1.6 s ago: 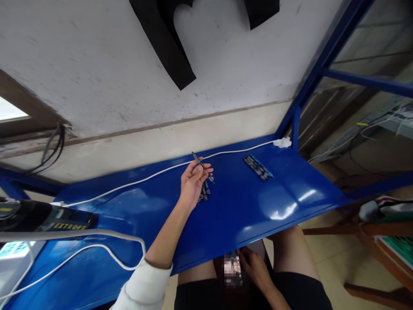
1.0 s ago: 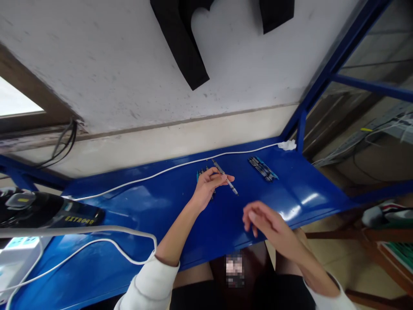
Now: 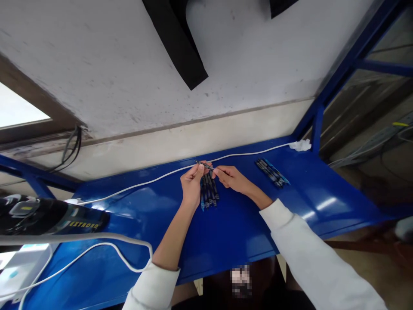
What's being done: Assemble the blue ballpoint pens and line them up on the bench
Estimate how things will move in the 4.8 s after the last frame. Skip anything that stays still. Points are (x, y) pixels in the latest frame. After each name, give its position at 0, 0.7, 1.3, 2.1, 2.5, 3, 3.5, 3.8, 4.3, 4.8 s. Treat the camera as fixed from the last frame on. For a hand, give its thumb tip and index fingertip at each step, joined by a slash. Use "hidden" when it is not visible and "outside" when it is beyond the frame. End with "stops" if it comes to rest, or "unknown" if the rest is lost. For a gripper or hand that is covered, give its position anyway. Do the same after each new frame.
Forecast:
blue ballpoint pen: (209, 168) (209, 168) (209, 170) (208, 172) (205, 173) (180, 164) (193, 164) (194, 163) (202, 165) (199, 164)
left hand: (205, 165)/(207, 162) (205, 165)/(204, 167) (206, 166)/(203, 174) (208, 166)/(202, 178) (197, 163)/(196, 181) (172, 160)/(177, 175) (186, 158)/(187, 170) (188, 159)/(190, 165) (197, 162)/(197, 159) (192, 161)/(193, 157)

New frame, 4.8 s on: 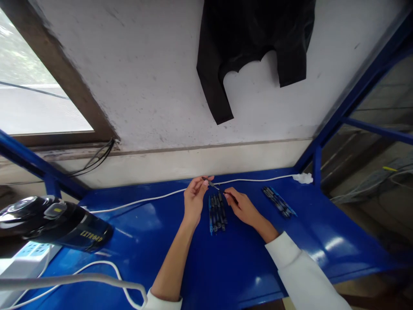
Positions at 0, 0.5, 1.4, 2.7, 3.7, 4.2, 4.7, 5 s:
blue ballpoint pen: (212, 185) (204, 180) (207, 182) (214, 186) (208, 184) (220, 191) (222, 192) (224, 193)
left hand: (209, 181)/(208, 178) (199, 179)/(199, 176) (203, 181)/(202, 181) (218, 187)/(216, 183) (215, 184)/(213, 183) (228, 194)/(225, 192) stops

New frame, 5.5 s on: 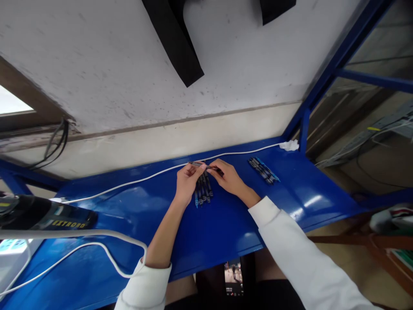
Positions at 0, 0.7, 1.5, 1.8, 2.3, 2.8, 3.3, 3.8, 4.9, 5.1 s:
blue ballpoint pen: (205, 166) (206, 166) (207, 164) (206, 165) (206, 165) (205, 165) (207, 165) (235, 160) (244, 160) (242, 159)
left hand: (205, 166)/(204, 164) (207, 167)/(206, 164) (206, 166)/(206, 164) (206, 166)/(206, 164) (206, 166)/(205, 164) (205, 165)/(205, 164) (206, 165)/(208, 163) (184, 157)/(196, 158) (175, 156)/(192, 160) (176, 156)/(192, 160)
right hand: (210, 170)/(210, 172) (210, 169)/(209, 170) (210, 169)/(210, 172) (210, 170)/(211, 173) (209, 171)/(211, 172) (209, 169)/(211, 175) (213, 164)/(215, 170) (247, 143)/(245, 156) (256, 148)/(255, 160) (251, 147)/(250, 155)

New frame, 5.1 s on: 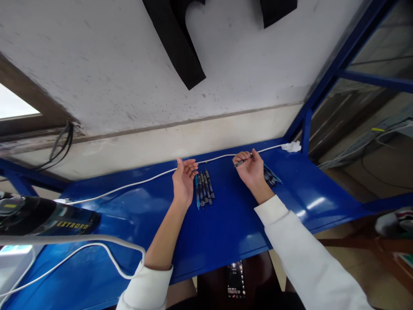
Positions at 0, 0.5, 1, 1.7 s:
blue ballpoint pen: (243, 160) (223, 171) (212, 187) (213, 190)
left hand: (178, 158)/(194, 161) (180, 158)/(193, 161) (185, 161)/(195, 164) (195, 182)/(202, 186)
right hand: (252, 149)/(252, 157) (221, 173)/(217, 167) (216, 197)/(211, 183) (259, 176)/(262, 173)

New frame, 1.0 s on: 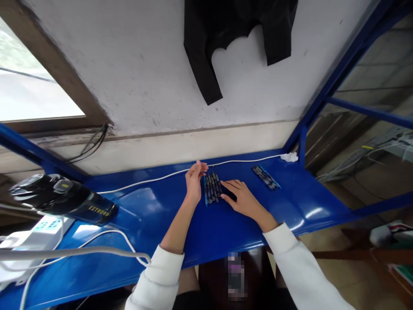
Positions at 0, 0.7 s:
left hand: (198, 161)/(206, 165) (207, 179)/(212, 184)
right hand: (223, 195)/(218, 183) (260, 180)/(262, 178)

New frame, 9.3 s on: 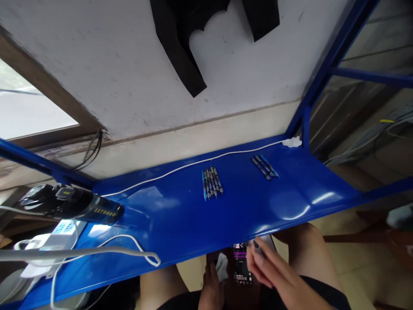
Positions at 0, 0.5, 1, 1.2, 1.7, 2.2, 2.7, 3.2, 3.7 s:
blue ballpoint pen: (259, 250) (225, 155) (224, 157) (224, 160) (216, 161) (215, 162) (199, 157) stops
right hand: (252, 263)/(248, 267) (225, 157)/(221, 160) (227, 154)/(224, 164) (225, 156)/(222, 165) (219, 163)/(217, 170) (221, 167)/(224, 168) (224, 164)/(223, 165) stops

